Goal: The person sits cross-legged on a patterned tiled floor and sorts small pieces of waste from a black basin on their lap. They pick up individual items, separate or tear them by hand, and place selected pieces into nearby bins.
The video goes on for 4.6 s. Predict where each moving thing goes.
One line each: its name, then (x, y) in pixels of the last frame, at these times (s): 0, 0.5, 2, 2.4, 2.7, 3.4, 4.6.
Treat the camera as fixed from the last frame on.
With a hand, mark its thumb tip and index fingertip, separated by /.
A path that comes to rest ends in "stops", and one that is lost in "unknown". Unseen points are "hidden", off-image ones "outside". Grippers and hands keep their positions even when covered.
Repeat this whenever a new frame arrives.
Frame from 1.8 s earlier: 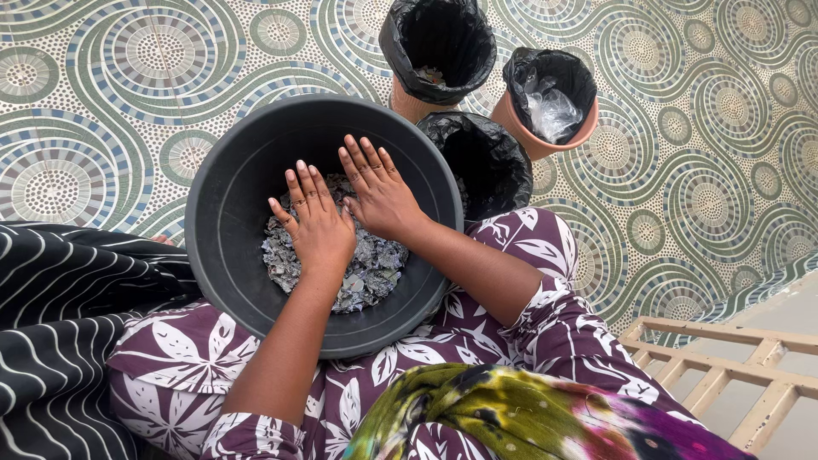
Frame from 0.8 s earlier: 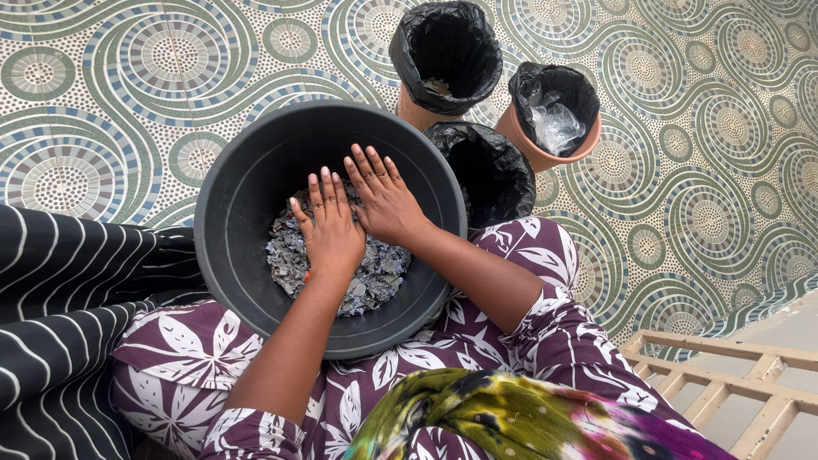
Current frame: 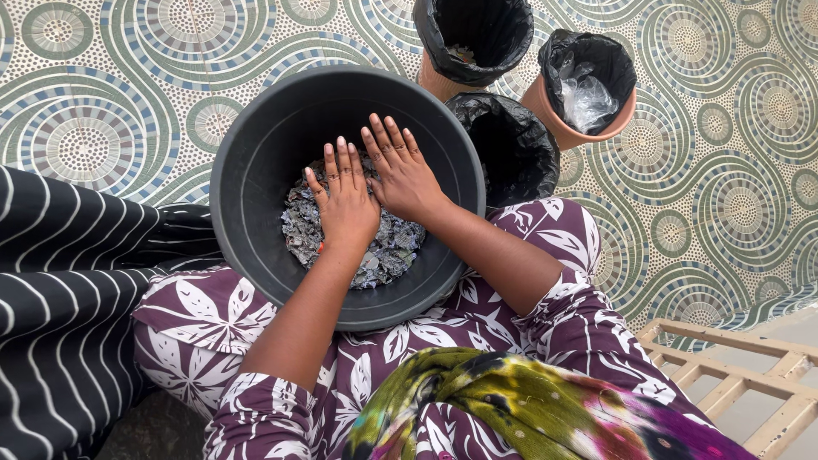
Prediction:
left hand: (369, 184)/(349, 145) (370, 185)/(352, 147) (369, 246)/(361, 220) (359, 238)/(354, 220) (358, 240)/(354, 233) (382, 209)/(381, 195) (393, 212)/(389, 204)
right hand: (369, 178)/(367, 128) (370, 177)/(369, 131) (404, 196)/(398, 193) (404, 206)/(391, 202) (373, 228)/(370, 226) (419, 212)/(402, 191) (414, 195)/(412, 186)

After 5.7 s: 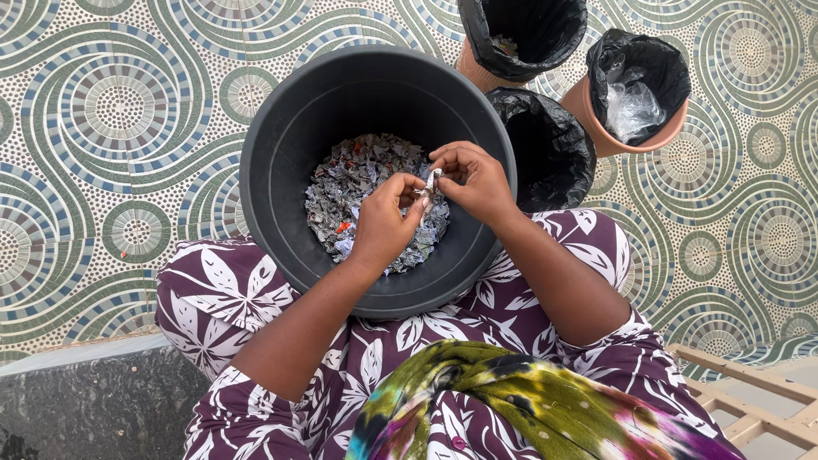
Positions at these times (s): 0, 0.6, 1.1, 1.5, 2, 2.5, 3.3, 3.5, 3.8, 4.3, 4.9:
large black plastic basin: (378, 181) (378, 181) (378, 181) (378, 181) (378, 181) (378, 181) (358, 166) (350, 174) (373, 180) (404, 178) (421, 191)
small bin covered by a black bag: (543, 148) (543, 148) (543, 148) (543, 148) (543, 148) (543, 148) (543, 148) (514, 135) (535, 150) (575, 164) (575, 164)
twisted whitish paper and plastic scrap: (429, 187) (425, 178) (414, 169) (419, 166) (416, 169) (416, 174) (429, 253) (431, 254) (451, 271) (468, 286) (464, 282)
left hand: (424, 199)/(421, 185) (422, 193)/(423, 184) (416, 189)/(413, 174) (418, 184)/(417, 174) (415, 188)/(414, 177) (420, 189)/(416, 174) (429, 257)/(420, 244) (434, 254)/(426, 242) (454, 271)/(445, 261) (471, 288)/(464, 277) (467, 284)/(463, 269)
right hand: (439, 180)/(433, 164) (433, 177)/(423, 164) (425, 178)/(421, 168) (426, 173)/(432, 166) (423, 175)/(423, 171) (420, 181)/(420, 176) (524, 119)/(530, 118) (540, 152)/(559, 154) (577, 167)/(584, 164) (531, 128)/(537, 101) (528, 175)/(550, 125)

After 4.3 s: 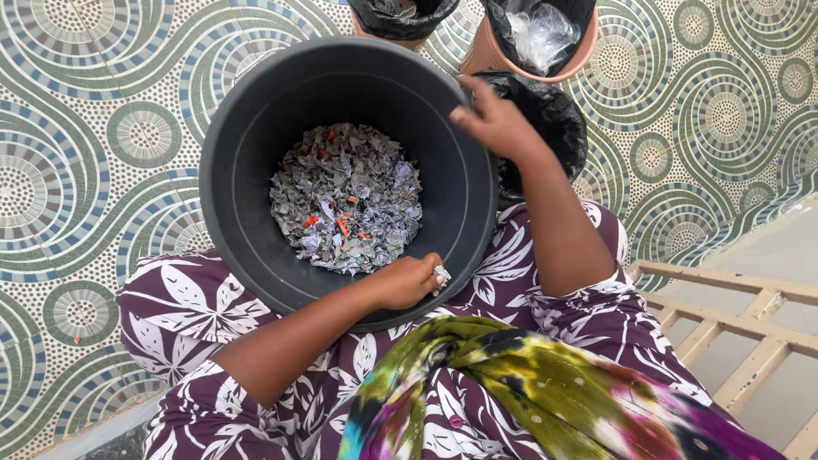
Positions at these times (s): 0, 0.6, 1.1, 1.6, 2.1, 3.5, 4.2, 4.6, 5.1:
large black plastic basin: (349, 183) (366, 194) (336, 179) stops
twisted whitish paper and plastic scrap: (441, 276) (436, 273) (386, 183) (396, 191) (395, 196) (392, 179) (394, 180) (383, 184) (387, 184)
left hand: (444, 278)/(437, 267) (438, 274)/(433, 260) (393, 187)/(390, 169) (406, 200)/(390, 169) (390, 205)/(384, 173) (391, 189)/(386, 174) stops
right hand: (470, 108)/(473, 79) (479, 154)/(490, 100) (408, 206)/(397, 173) (408, 213)/(394, 186) (405, 196)/(403, 188) (401, 182)/(396, 175) (400, 190)/(397, 176) (396, 193)/(388, 182) (396, 187)/(395, 177)

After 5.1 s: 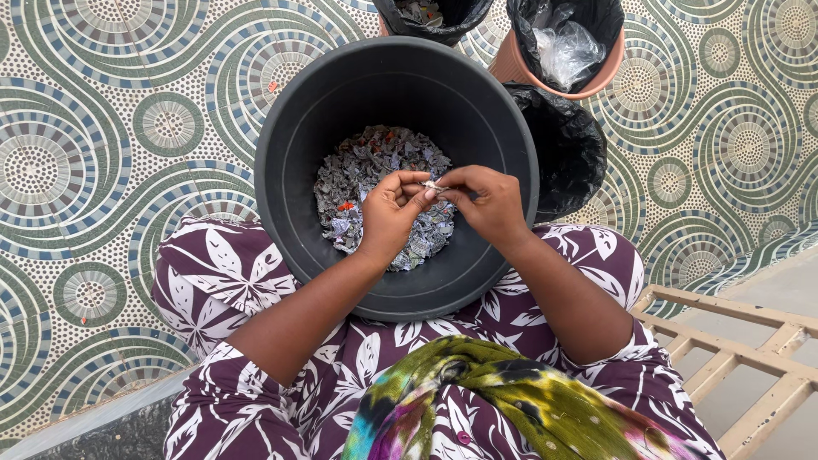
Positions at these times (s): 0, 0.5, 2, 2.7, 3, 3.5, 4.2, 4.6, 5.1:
twisted whitish paper and plastic scrap: (432, 187) (439, 192) (573, 146) hidden hidden hidden hidden hidden hidden
left hand: (431, 190)/(429, 174) (438, 201)/(437, 188) (430, 184)/(432, 177) (400, 219)/(399, 200) (396, 206)/(393, 181) (440, 215)/(428, 202) (450, 216)/(436, 193) (451, 220)/(441, 201) (450, 214)/(448, 219)
right hand: (442, 191)/(442, 181) (450, 190)/(451, 182) (556, 143)/(579, 114) (421, 247)/(414, 242) (404, 255)/(397, 254) (452, 208)/(443, 178) (451, 210)/(448, 190) (469, 209)/(470, 177) (463, 195)/(468, 178)

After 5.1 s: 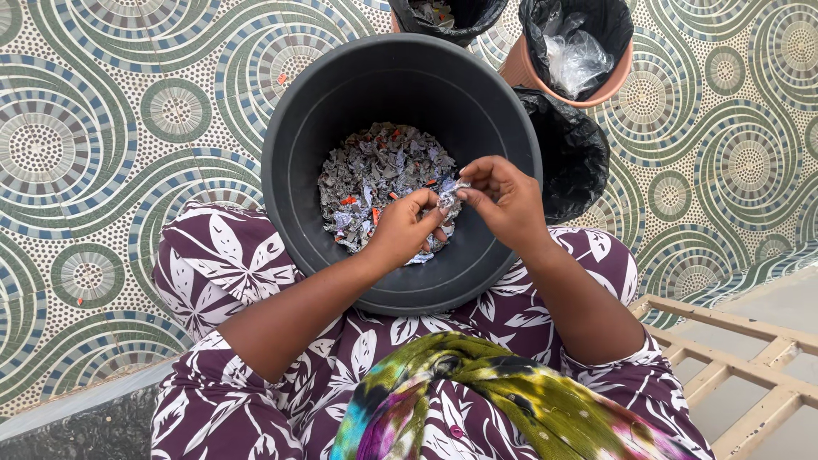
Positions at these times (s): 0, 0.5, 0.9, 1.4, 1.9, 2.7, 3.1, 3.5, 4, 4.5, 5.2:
crumpled grey-lilac paper scrap: (449, 195) (447, 196) (449, 200) (443, 194) (447, 194) (439, 193) (436, 196) (438, 194) (444, 201) (446, 212) (419, 199)
left hand: (446, 210)/(444, 215) (447, 208)/(438, 212) (445, 209)/(440, 204) (441, 201)/(441, 195) (441, 201)/(441, 196) (431, 192)/(437, 187) (420, 182)/(431, 171) (435, 191)/(434, 172) (439, 202)/(435, 170) (447, 214)/(447, 170) (414, 171)/(434, 172)
right hand: (460, 191)/(466, 174) (462, 192)/(463, 183) (455, 201)/(453, 188) (453, 200)/(453, 189) (452, 199)/(452, 182) (444, 200)/(443, 181) (444, 201)/(450, 196) (445, 196)/(452, 195) (449, 202)/(451, 191) (455, 221)/(443, 206) (564, 137)/(587, 108)

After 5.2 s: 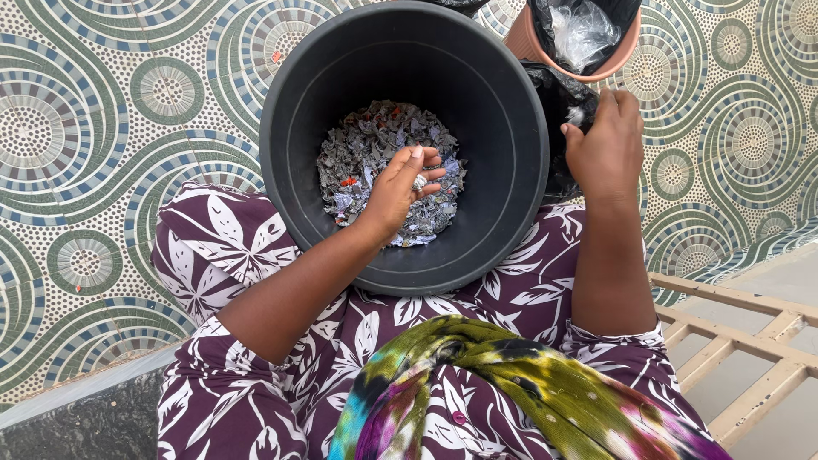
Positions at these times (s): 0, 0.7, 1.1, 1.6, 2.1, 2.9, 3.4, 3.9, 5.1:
crumpled silvery-grey scrap: hidden hidden hidden hidden hidden (454, 158) (440, 167) (439, 161) (419, 160)
left hand: (414, 152)/(435, 154) (414, 153)/(424, 144) (417, 243)/(401, 211) (418, 229)/(401, 206) (424, 227)/(401, 208) (418, 183)/(410, 170) (433, 188)/(423, 170) (423, 181)/(412, 174) (418, 165)/(410, 169)
right hand: (568, 116)/(592, 87) (491, 140)/(487, 134) (492, 152)/(506, 118) (407, 193)/(401, 180) (402, 206)/(390, 193) (462, 155)/(463, 158) (449, 167)/(449, 160) (452, 156)/(455, 138) (437, 167)/(428, 154)

